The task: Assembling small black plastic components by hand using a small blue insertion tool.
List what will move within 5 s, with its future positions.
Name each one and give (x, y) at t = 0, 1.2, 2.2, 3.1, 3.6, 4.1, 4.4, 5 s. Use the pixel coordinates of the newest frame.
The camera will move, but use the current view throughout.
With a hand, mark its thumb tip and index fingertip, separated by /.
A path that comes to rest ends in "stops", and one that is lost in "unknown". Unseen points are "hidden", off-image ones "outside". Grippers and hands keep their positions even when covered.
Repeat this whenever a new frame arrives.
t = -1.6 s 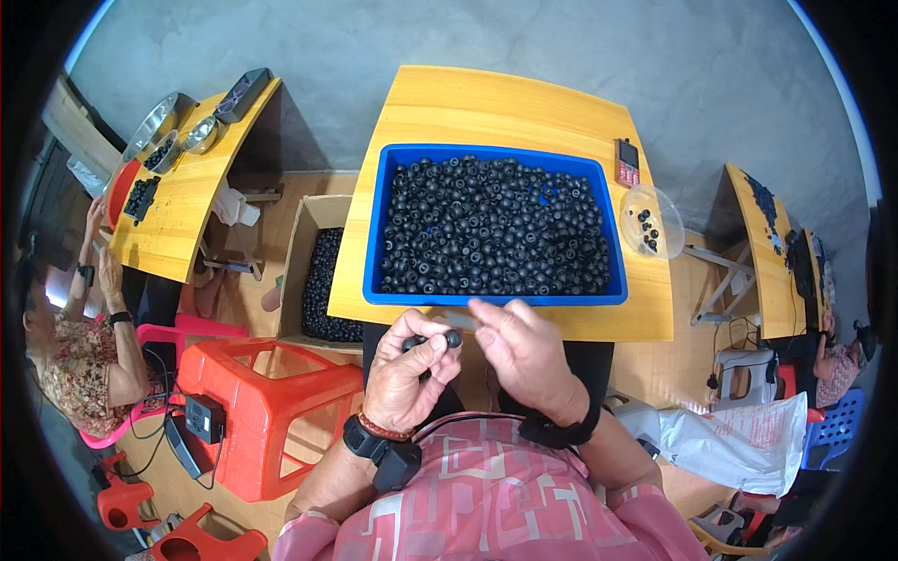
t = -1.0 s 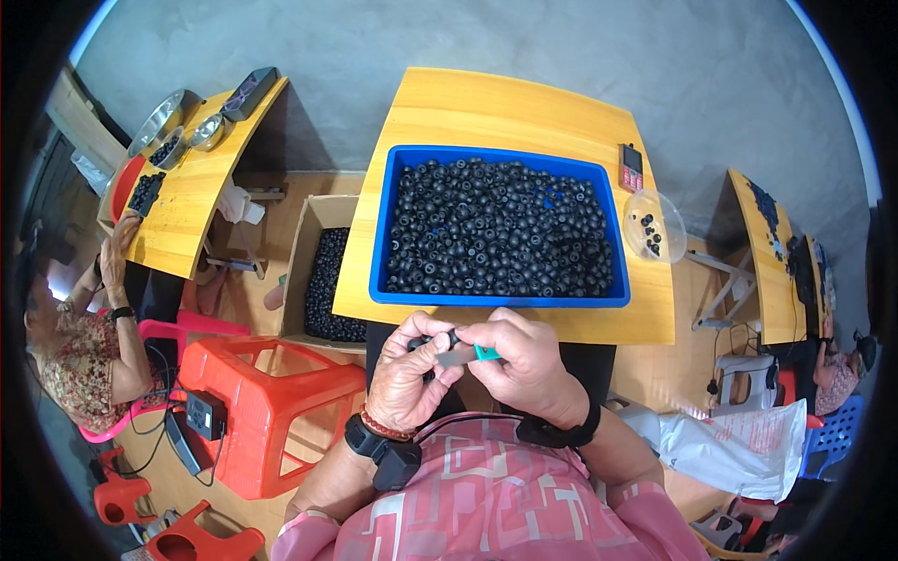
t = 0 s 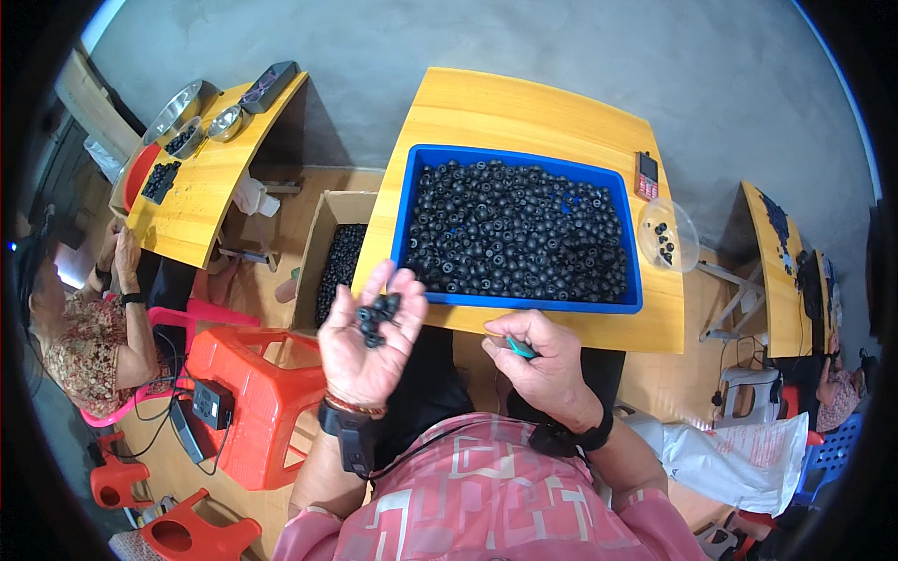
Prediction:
small knife with teal handle: (515, 345) (529, 379) (528, 384) (485, 387) (481, 388) (509, 384) (499, 379) (487, 381)
handful of black plastic caps: (376, 317) (473, 401) (470, 416) (450, 401) stops
round black plastic cap: hidden (500, 373) (498, 394) (473, 377) (471, 379) (470, 382) (469, 381) (466, 374)
left hand: (335, 285)/(384, 267) (484, 370)/(499, 369) (484, 389)/(490, 386) (459, 378)/(466, 371) (457, 379)/(464, 372) (456, 377)/(463, 370) stops
right hand: (490, 348)/(493, 330) (505, 384)/(503, 366) (512, 388)/(504, 382) (489, 399)/(487, 370) (489, 396)/(484, 370) (493, 389)/(489, 364) (481, 384)/(483, 377) (489, 393)/(484, 368)

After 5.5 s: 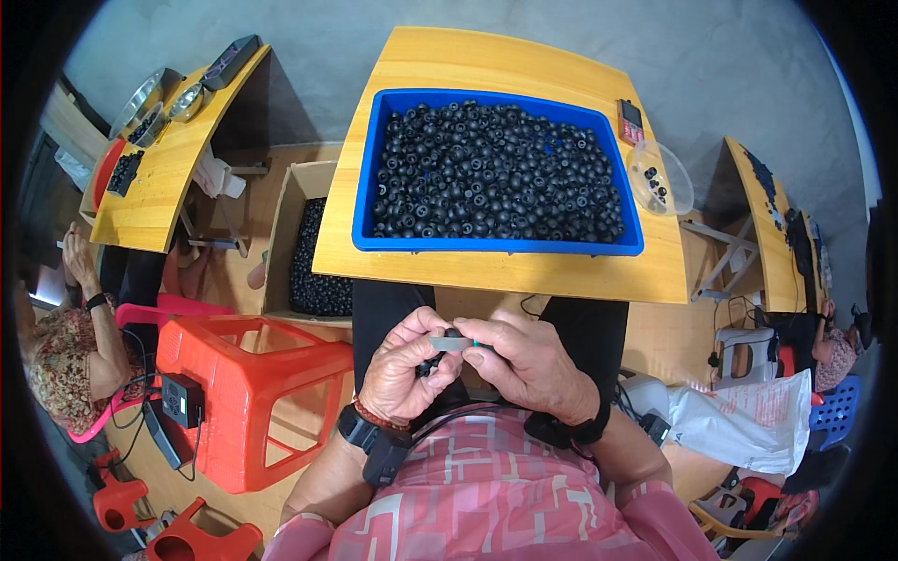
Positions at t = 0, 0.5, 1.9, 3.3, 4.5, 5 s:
small knife with teal handle: (466, 344) (491, 303) (489, 329) (463, 340) (488, 323) (510, 332)
handful of black plastic caps: (427, 366) (426, 372) (436, 367) (428, 360) (342, 321) (318, 311)
round black plastic cap: (453, 334) (451, 349) (458, 343) (453, 331) (337, 282) hidden
left hand: (433, 336)/(438, 327) (435, 342)/(442, 340) (442, 331)/(448, 338) (437, 335)/(444, 324) (321, 284)/(330, 270) (290, 276)/(314, 253)
right hand: (474, 356)/(466, 325) (501, 317)/(496, 294) (472, 336)/(471, 334) (474, 354)/(468, 327) (498, 335)/(490, 316) (489, 347)/(488, 323)

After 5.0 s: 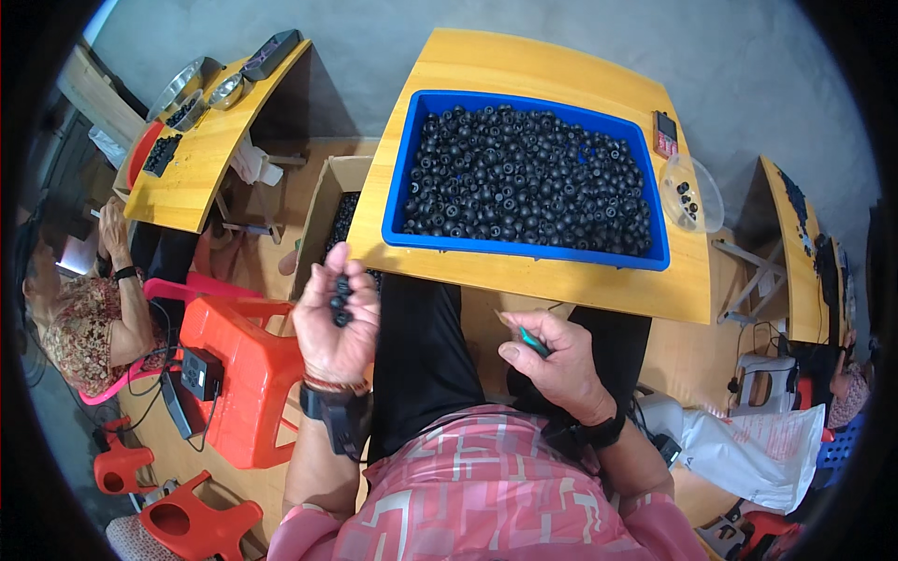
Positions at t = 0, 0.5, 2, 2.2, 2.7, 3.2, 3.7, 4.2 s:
small knife with teal handle: (526, 337) (504, 343) (518, 327) (519, 327) (507, 333) (493, 335) (491, 335) (529, 325)
handful of black plastic caps: (341, 302) (470, 335) (470, 360) (470, 363) (463, 356) stops
left hand: (316, 266)/(341, 246) (443, 297)/(493, 286) (478, 326)/(484, 327) (478, 330)/(485, 329) (471, 323)/(481, 320) (466, 328)/(471, 322) (469, 327)/(471, 322) (470, 321)/(474, 322)
right hand: (504, 350)/(505, 325) (488, 352)/(498, 327) (500, 333)/(494, 325) (502, 334)/(497, 326) (513, 344)/(507, 323) (504, 345)/(499, 320) (505, 346)/(497, 322) (508, 335)/(511, 304)

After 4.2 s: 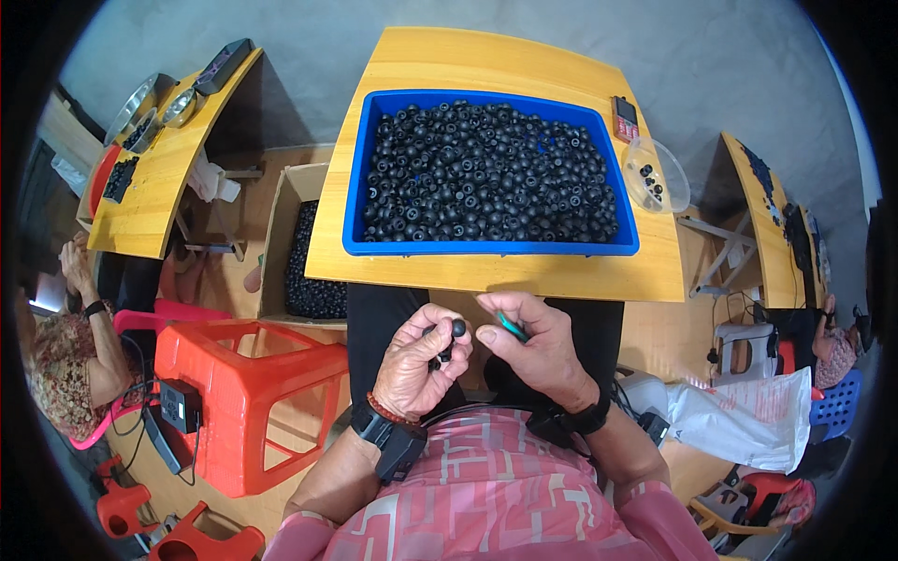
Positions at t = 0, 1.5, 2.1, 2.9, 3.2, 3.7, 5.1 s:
small knife with teal handle: (505, 323) (494, 334) (494, 332) (467, 340) (467, 340) (468, 341) (489, 322)
right hand: (484, 335)/(484, 303) (479, 345)/(470, 323) (479, 347)/(473, 324) (478, 352)/(471, 325) (480, 350)/(470, 325) (480, 352)/(471, 324) (470, 334)/(469, 326)

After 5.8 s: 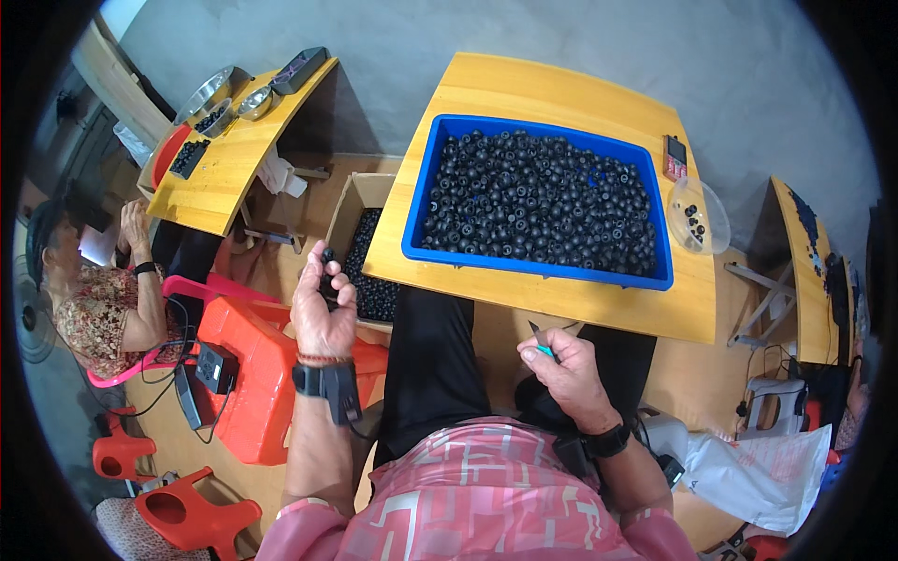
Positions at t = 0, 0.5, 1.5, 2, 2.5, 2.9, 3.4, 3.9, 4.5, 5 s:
small knife with teal handle: (543, 346) (544, 349) (539, 351) (536, 355) (540, 345) (512, 351) (509, 352) (505, 350) (528, 355) (539, 356)
handful of black plastic caps: (328, 288) (422, 325) (479, 372) (481, 372) (475, 369) (474, 364) (473, 364) (472, 364) (476, 365) (473, 357)
left hand: (311, 255)/(320, 244) (378, 285)/(434, 270) (495, 346)/(502, 341) (497, 352)/(496, 346) (491, 347)/(492, 341) (483, 345)/(486, 335) (482, 345)/(484, 336) (483, 345)/(482, 336) (491, 345)/(488, 339) (491, 344)/(486, 340)
right hand: (528, 353)/(526, 353) (517, 352)/(521, 342) (518, 358)/(520, 337) (516, 359)/(519, 348) (528, 353)/(525, 339) (516, 363)/(514, 340) (515, 364)/(512, 341) (515, 361)/(508, 339) (509, 362)/(515, 335) (511, 363)/(524, 343)

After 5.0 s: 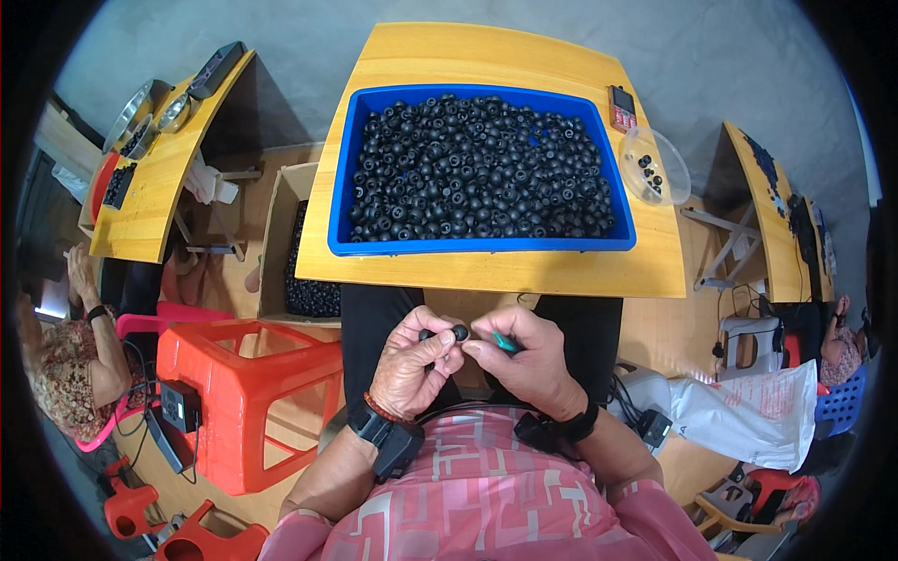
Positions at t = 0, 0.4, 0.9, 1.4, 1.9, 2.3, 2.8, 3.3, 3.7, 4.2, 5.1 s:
small knife with teal handle: (500, 339) (495, 341) (493, 344) (496, 332) (468, 345) (468, 344) (463, 343) (493, 318) (492, 335) (495, 321) (505, 337)
handful of black plastic caps: (428, 351) (442, 361) (435, 362) (434, 362) (432, 361) (431, 360) (428, 360) (429, 358) (437, 357) (402, 352) (395, 324)
round black plastic cap: (459, 332) (465, 341) (463, 343) (458, 337) (456, 334) (457, 334) (455, 335) (452, 336) (465, 343) (421, 319) hidden
left hand: (445, 334)/(439, 329) (451, 331)/(452, 329) (448, 344)/(446, 333) (445, 337)/(444, 328) (442, 336)/(441, 324) (443, 340)/(443, 328) (442, 338)/(440, 330) (440, 335)/(441, 327) (453, 341)/(448, 337) (407, 318)/(418, 301) (337, 285)/(403, 260)
right hand: (471, 351)/(480, 328) (473, 354)/(475, 335) (472, 357)/(471, 336) (479, 345)/(476, 324) (475, 354)/(468, 326) (473, 354)/(468, 327) (475, 355)/(467, 328) (488, 328)/(480, 310) (472, 345)/(475, 338) (478, 332)/(479, 335) (475, 344)/(480, 333)

